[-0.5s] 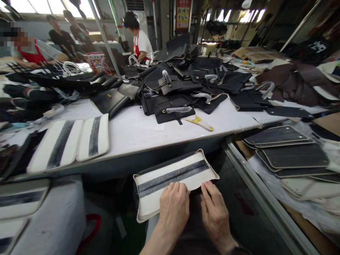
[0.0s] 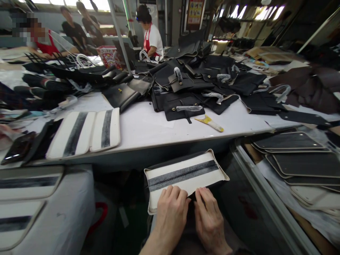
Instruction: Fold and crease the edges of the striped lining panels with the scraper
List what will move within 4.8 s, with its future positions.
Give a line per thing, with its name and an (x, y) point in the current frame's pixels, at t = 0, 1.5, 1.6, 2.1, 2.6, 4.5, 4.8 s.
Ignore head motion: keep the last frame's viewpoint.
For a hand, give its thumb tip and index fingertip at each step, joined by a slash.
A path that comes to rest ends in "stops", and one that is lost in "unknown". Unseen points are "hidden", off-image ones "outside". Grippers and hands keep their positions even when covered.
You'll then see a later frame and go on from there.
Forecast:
yellow scraper with taped handle: (210, 123) (210, 123) (210, 123) (210, 123) (210, 120) hidden (257, 203)
left hand: (185, 199)/(187, 203) (155, 209)/(153, 208) (155, 207)/(154, 204) (163, 196)/(178, 172) (209, 199)/(223, 162) (220, 173)/(223, 175) (222, 172)/(222, 173)
right hand: (199, 205)/(198, 191) (173, 221)/(164, 206) (173, 221)/(164, 206) (197, 183)/(191, 176) (208, 122)/(210, 119) unknown

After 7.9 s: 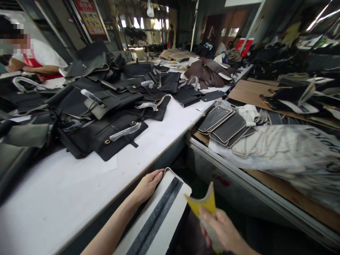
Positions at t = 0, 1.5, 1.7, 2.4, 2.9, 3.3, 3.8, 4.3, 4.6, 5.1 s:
black bag with white striped lining panel: (155, 218) (162, 203) (162, 203) (164, 200) (163, 200) (163, 199) (163, 204) (156, 216) (155, 221) (156, 222)
yellow scraper with taped handle: (208, 218) hidden (181, 167) (171, 161) (171, 162) (172, 163) (175, 166) (178, 173) (179, 176) (182, 180)
left hand: (163, 172)/(167, 170) (163, 171)/(168, 179) (165, 172)/(169, 177) (165, 174)/(163, 166) (164, 174)/(164, 180) (164, 173)/(163, 180) (164, 175)/(165, 178) (160, 171)/(166, 179) (162, 164)/(168, 173) (167, 173)/(172, 172)

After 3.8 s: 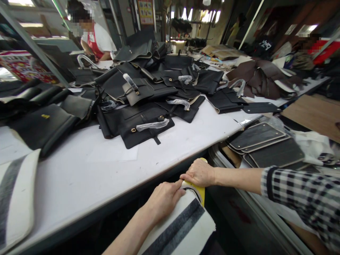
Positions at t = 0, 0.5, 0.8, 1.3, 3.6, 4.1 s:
black bag with white striped lining panel: (176, 227) (165, 239) (162, 241) (163, 244) hidden outside
yellow scraper with taped handle: (197, 183) (199, 193) (199, 198) (203, 205) outside outside
left hand: (184, 191)/(183, 193) (182, 186)/(184, 196) (186, 178)/(188, 188) (188, 191)/(193, 189) unknown
right hand: (182, 176)/(192, 179) (183, 179)/(192, 187) (186, 181)/(196, 190) (192, 185)/(201, 197) outside outside

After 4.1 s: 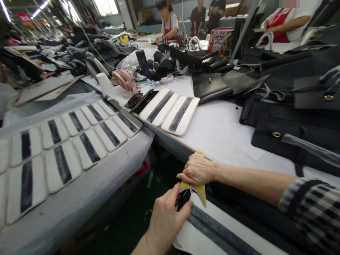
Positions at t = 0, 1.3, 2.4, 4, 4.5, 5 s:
black bag with white striped lining panel: (223, 234) (227, 238) (241, 238) hidden hidden hidden
yellow scraper with taped handle: (195, 179) (204, 188) (211, 194) outside outside outside
left hand: (190, 202)/(182, 182) (188, 201)/(190, 191) (196, 186)/(202, 184) unknown
right hand: (179, 176)/(192, 178) (186, 183)/(200, 186) (195, 183)/(207, 192) (166, 247)/(156, 239) (170, 245)/(162, 233) (173, 241)/(162, 234)

